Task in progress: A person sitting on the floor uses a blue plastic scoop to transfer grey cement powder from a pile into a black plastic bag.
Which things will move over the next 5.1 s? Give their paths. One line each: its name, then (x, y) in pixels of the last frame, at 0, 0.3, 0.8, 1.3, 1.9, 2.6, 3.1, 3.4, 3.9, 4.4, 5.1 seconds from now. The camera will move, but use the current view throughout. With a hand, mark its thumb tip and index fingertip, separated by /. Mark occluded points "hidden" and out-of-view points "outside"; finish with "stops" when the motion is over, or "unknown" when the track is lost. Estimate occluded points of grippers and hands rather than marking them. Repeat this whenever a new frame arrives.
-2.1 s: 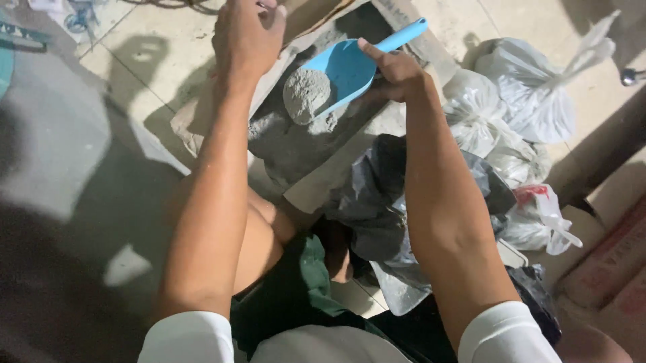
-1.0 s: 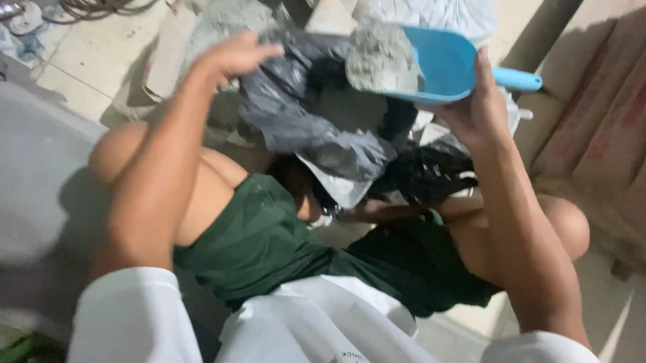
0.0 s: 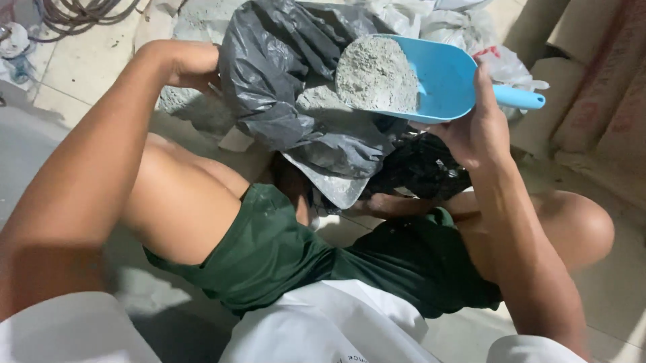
blue plastic scoop: (432, 81) (427, 86) (442, 80) (406, 103) (402, 105) (347, 145) (380, 101) (364, 130) (380, 109) (357, 142) (375, 118)
grey-black plastic bag: (301, 91) (299, 95) (307, 112) (322, 92) (330, 99) (343, 88) (344, 79) (345, 72) (321, 101) (328, 116) (335, 115)
left hand: (242, 69)/(246, 86) (237, 92)/(234, 99) (279, 49)/(282, 72) (298, 8)/(321, 6) (305, 22)/(271, 57) (332, 12)/(330, 20) unknown
right hand: (487, 67)/(446, 62) (482, 72)/(440, 69) (500, 68)/(464, 62) (439, 85)/(424, 71) (407, 101)/(410, 74) (344, 162)/(327, 136) (369, 128)/(365, 91) (363, 150)/(348, 121) (366, 121)/(361, 89) (347, 159)/(331, 133) (361, 132)/(361, 96)

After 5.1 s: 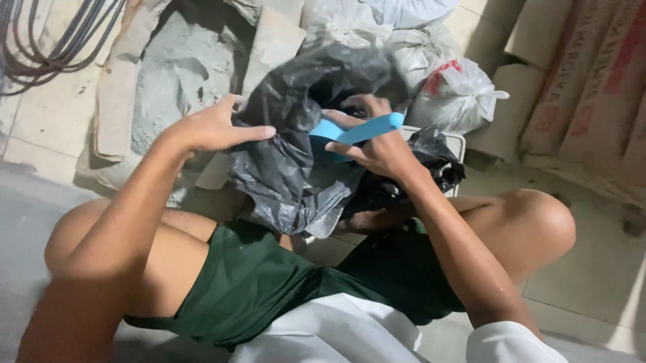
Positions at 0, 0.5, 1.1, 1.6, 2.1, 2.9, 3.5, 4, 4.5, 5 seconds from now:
blue plastic scoop: (343, 133) (355, 125) (359, 125) (320, 173) (317, 166) (329, 157) (439, 134) (148, 106) (225, 100) (223, 103)
grey-black plastic bag: (308, 131) (295, 105) (284, 115) (311, 107) (290, 113) (311, 107) (306, 102) stops
left hand: (267, 131)/(251, 113) (207, 71)/(213, 58) (219, 85)/(171, 55) (246, 52)/(248, 9) (187, 50)/(197, 5) (294, 13)/outside (195, 122)/(189, 90) (88, 106)/(71, 93) (167, 88)/(158, 86) (132, 80)/(133, 81)
right hand: (331, 148)/(328, 112) (351, 134)/(357, 100) (365, 137)/(368, 104) (336, 186)/(300, 161) (314, 192)/(299, 168) (342, 177)/(313, 156) (490, 158)/(516, 106) (170, 109)/(180, 75) (228, 93)/(233, 76) (237, 97)/(244, 84)

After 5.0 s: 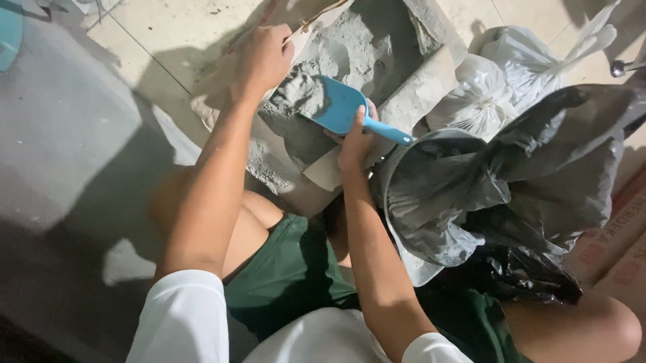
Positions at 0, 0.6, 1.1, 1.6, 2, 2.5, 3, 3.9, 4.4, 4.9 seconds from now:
blue plastic scoop: (340, 106) (347, 96) (341, 51) (483, 144) (606, 225) (535, 218) (535, 211) (534, 215) (527, 217) (533, 231)
grey-black plastic bag: (510, 176) (510, 176) (510, 176) (510, 176) (489, 212) (501, 192) (515, 196) (438, 156) (456, 169) (464, 177)
left hand: (286, 43)/(285, 44) (258, 32)/(266, 27) (213, 6)/outside (391, 55)/(385, 51) (516, 196)/(550, 110) (480, 152)/(508, 141) (502, 247)/(520, 254) (411, 219)/(432, 174) (435, 251)/(425, 248) (458, 166)/(418, 109)
right hand: (361, 110)/(367, 100) (383, 101)/(375, 92) (396, 54)/(362, 49) outside/(633, 87) outside/(623, 212) (578, 231)/(561, 205) (577, 223)/(563, 195) (564, 219)/(559, 194) (545, 219)/(551, 195) (542, 240)/(538, 201)

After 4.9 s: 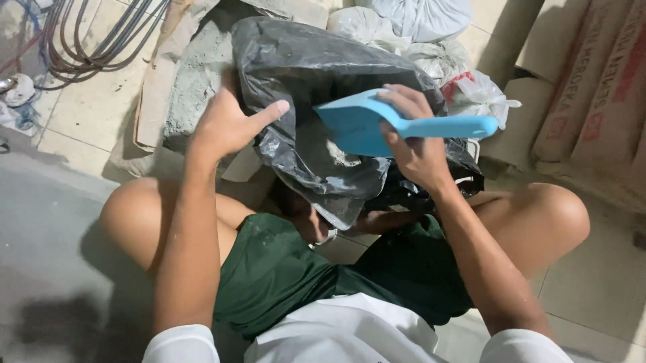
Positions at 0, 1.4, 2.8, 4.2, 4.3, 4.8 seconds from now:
blue plastic scoop: (382, 123) (266, 58) (210, 114) (40, 53) outside outside
grey-black plastic bag: (328, 111) (348, 96) stops
left hand: (295, 105)/(252, 77) (78, 101)/(62, 83) (142, 106)/(148, 107) (77, 119)/(88, 107) (97, 112)/(110, 109) (193, 60)/(180, 33)
right hand: (384, 127)/(376, 94) (318, 95)/(334, 46) (220, 104)/(229, 97) (99, 35)/(82, 64) (35, 11)/(40, 9) outside

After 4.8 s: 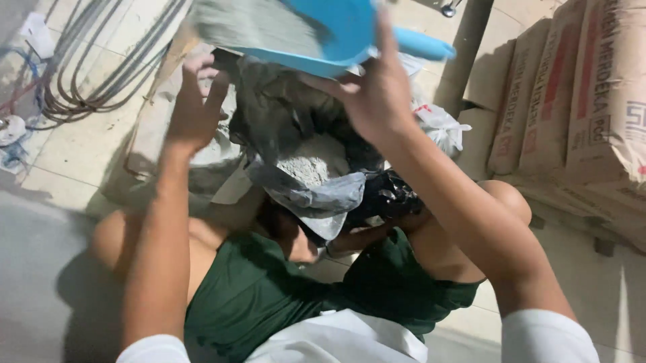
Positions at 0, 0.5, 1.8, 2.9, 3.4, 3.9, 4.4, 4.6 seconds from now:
blue plastic scoop: (323, 28) (366, 119) (370, 110) (366, 114) (358, 128) (363, 119) (451, 91) (392, 61)
grey-black plastic bag: (303, 136) (300, 128) (312, 116) (308, 132) (314, 137) (309, 132) (325, 129) (325, 129)
left hand: (225, 79)/(210, 58) (245, 97)/(242, 110) (267, 143)/(276, 138) (254, 112)/(200, 68) (259, 116)/(267, 112) (248, 115)/(248, 102) (175, 113)/(183, 98) (149, 112)/(147, 98)
right hand: (384, 19)/(355, 18) (418, 93)/(386, 100) (406, 95)/(391, 101) (400, 92)/(385, 86) (384, 104)/(371, 99) (361, 132)/(353, 111) (518, 118)/(509, 78) (448, 115)/(462, 75)

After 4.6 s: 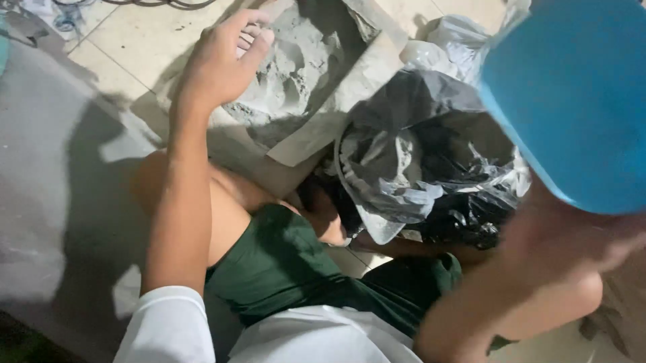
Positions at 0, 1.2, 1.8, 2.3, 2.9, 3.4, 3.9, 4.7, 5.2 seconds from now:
blue plastic scoop: (575, 106) (316, 59) (279, 64) (306, 70) (309, 54) (389, 58) (529, 63) (474, 145) (456, 135)
grey-black plastic bag: (424, 151) (424, 151) (424, 151) (424, 151) (424, 151) (424, 151) (424, 151) (427, 133) (428, 137)
left hand: (265, 39)/(266, 21) (244, 30)/(243, 36) (243, 30)/(242, 37) (239, 27)/(236, 37) (159, 8)/(178, 12) (183, 32)/(199, 34) (292, 23)/(296, 14) (400, 70)/(403, 67) (395, 74)/(407, 76)
right hand: (626, 197)/outside (333, 61)/(341, 51) (288, 60)/(293, 48) (337, 69)/(330, 68) (358, 53)/(336, 53) unknown

